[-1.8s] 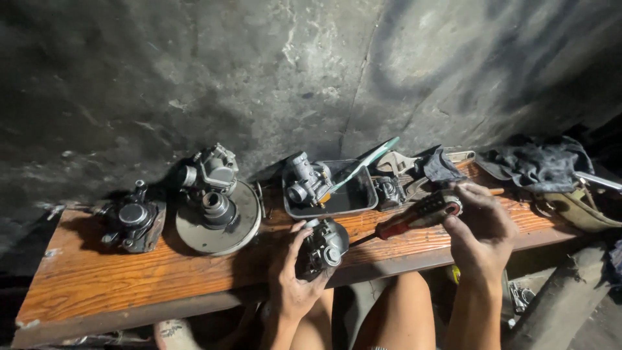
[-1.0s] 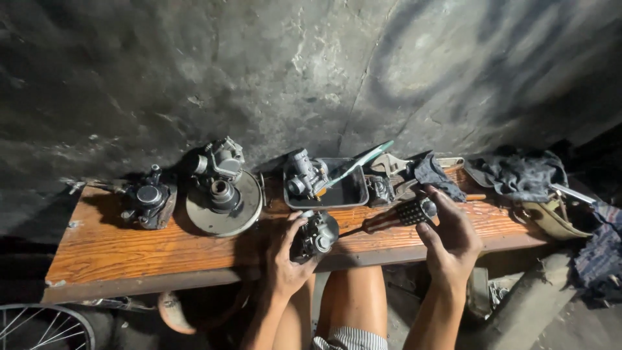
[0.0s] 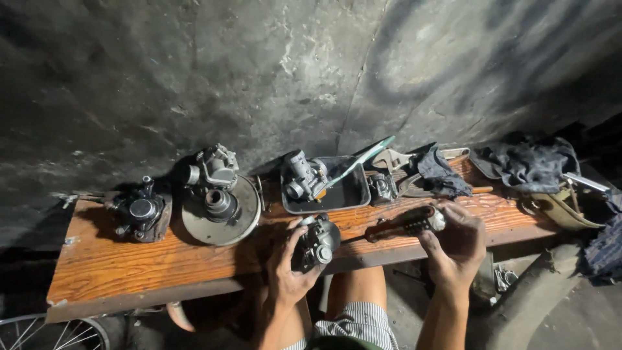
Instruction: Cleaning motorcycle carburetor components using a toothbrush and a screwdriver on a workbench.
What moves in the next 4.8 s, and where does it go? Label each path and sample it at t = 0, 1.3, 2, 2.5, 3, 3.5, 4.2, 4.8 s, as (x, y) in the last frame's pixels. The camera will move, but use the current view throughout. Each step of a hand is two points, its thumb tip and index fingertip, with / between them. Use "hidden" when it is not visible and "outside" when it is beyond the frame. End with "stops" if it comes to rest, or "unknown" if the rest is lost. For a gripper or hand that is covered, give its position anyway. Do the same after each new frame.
right hand: (426, 234)/(448, 215) (424, 237)/(451, 223) (425, 237)/(454, 234) (434, 247)/(447, 227) (428, 244)/(444, 229) (428, 237)/(443, 217) (430, 235)/(441, 212) (435, 229)/(443, 209)

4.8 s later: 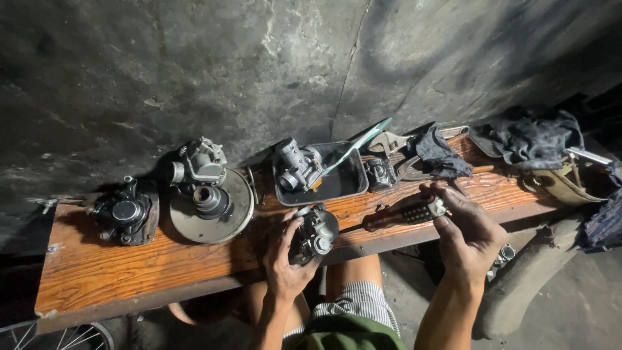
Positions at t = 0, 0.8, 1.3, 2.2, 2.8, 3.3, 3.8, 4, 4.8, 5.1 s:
red and black handled screwdriver: (391, 217) (391, 215) (389, 218) (388, 216) (458, 168) (428, 145) (421, 149) stops
grey carburetor with float bowl and flange: (314, 232) (313, 231) (313, 233) (314, 233) (316, 233) (318, 231) (317, 232) (314, 234) (270, 241) (212, 228)
left hand: (323, 246)/(299, 219) (320, 244)/(298, 219) (326, 246)/(298, 219) (325, 246)/(299, 220) (327, 247)/(299, 219) (332, 247)/(300, 217) (327, 251)/(301, 216) (324, 251)/(298, 218) (288, 262)/(251, 235) (242, 237)/(194, 214)
right hand: (438, 217)/(446, 196) (436, 220)/(446, 205) (432, 225)/(451, 218) (423, 220)/(451, 217) (491, 172)/(526, 172) (451, 140)/(472, 140) (440, 145)/(456, 138) (412, 179)/(412, 154) (294, 245)/(276, 207) (232, 232)/(216, 193)

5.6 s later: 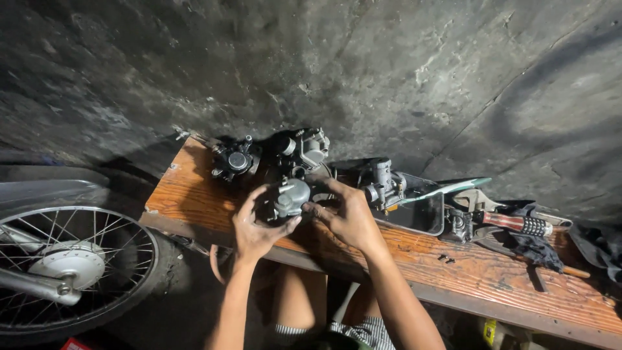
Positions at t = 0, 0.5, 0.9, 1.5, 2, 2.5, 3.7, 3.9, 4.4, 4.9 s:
grey carburetor with float bowl and flange: (287, 198) (265, 194) (265, 188) (261, 193) (257, 197) (248, 196) (234, 201) (239, 197) stops
left hand: (299, 220)/(269, 186) (284, 207)/(244, 189) (277, 206)/(245, 181) (276, 211)/(255, 178) (273, 211)/(248, 187) (265, 204)/(233, 184) (253, 210)/(226, 198) (255, 208)/(227, 190) (239, 213)/(220, 182) (235, 209)/(205, 173)
right hand: (306, 206)/(306, 180) (313, 203)/(310, 178) (315, 198)/(316, 173) (315, 195)/(317, 170) (315, 195)/(317, 172) (326, 191)/(330, 169) (328, 194)/(332, 172) (327, 193)/(331, 171) (328, 194)/(330, 174) (338, 197)/(341, 177)

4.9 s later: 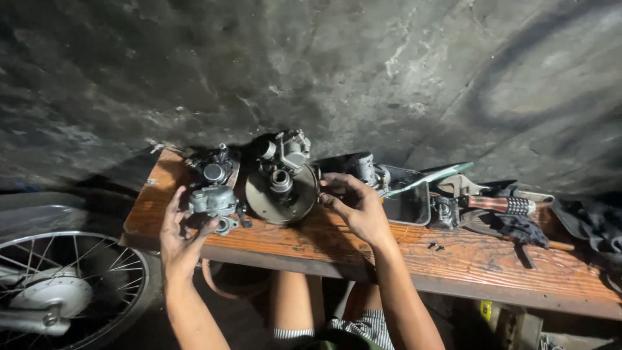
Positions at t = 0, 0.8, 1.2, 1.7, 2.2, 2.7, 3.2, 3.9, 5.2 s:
green and white toothbrush: (426, 180) (423, 179) (424, 179) (428, 174) (409, 185) (401, 178) (412, 172) (395, 176) (407, 182)
left hand: (216, 220)/(180, 186) (370, 211)/(362, 157) (359, 206)/(367, 152) (357, 200)/(365, 146) (359, 204)/(365, 149) (361, 202)/(370, 155) (360, 202)/(371, 156) (360, 199)/(370, 154) (355, 196)/(365, 156)
right hand: (320, 198)/(321, 178) (429, 185)/(430, 178) (443, 184)/(444, 181) (459, 170)/(457, 174) (418, 188)/(430, 180) (415, 186)/(425, 177) (426, 180)/(440, 183) (407, 177)/(425, 180) (419, 186)/(430, 182)

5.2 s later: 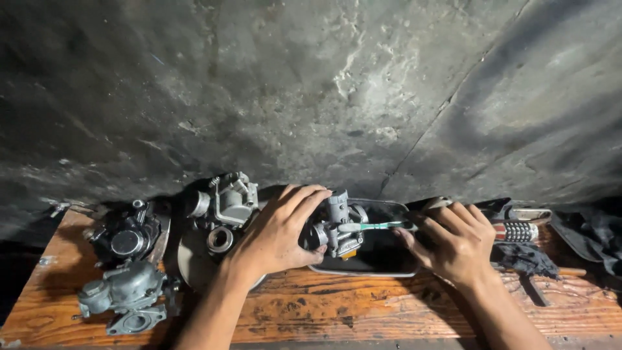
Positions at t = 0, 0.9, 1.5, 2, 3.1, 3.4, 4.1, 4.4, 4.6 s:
silver carburetor with orange float: (338, 227) (337, 227) (339, 224) (339, 227) (356, 240) (357, 240) (349, 233) stops
green and white toothbrush: (384, 226) (389, 229) (410, 231) (409, 227) (410, 239) (411, 241) (375, 246) (382, 241) (380, 240)
left hand: (320, 248)/(327, 195) (323, 247)/(330, 192) (321, 245)/(330, 191) (320, 249)/(333, 194) (328, 254)/(367, 219) (328, 252)/(366, 219) (331, 263)/(357, 212) (332, 260)/(354, 211) (332, 259)/(352, 209)
right hand: (400, 228)/(412, 220) (404, 230)/(429, 227) (426, 230)/(457, 229) (426, 225)/(439, 209) (431, 242)/(450, 229) (431, 241)/(447, 228) (401, 244)/(411, 230) (406, 236)/(416, 224) (406, 238)/(416, 225)

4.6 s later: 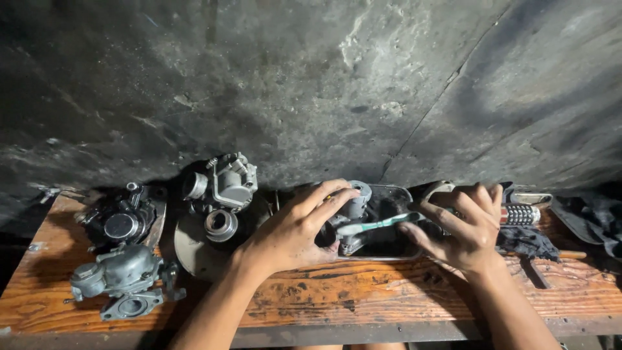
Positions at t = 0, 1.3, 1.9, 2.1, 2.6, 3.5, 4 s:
green and white toothbrush: (383, 224) (399, 204) (395, 220) (405, 214) (412, 206) (405, 204) (403, 216)
left hand: (333, 244)/(355, 193) (327, 240)/(346, 187) (327, 239)/(354, 191) (330, 238)/(358, 195) (324, 241)/(354, 193) (321, 232)/(352, 186) (318, 231)/(356, 194)
right hand: (409, 222)/(420, 209) (427, 206)/(438, 196) (417, 215)/(427, 205) (424, 218)/(443, 198) (436, 206)/(447, 191) (428, 203)/(441, 189) (426, 212)/(436, 198)

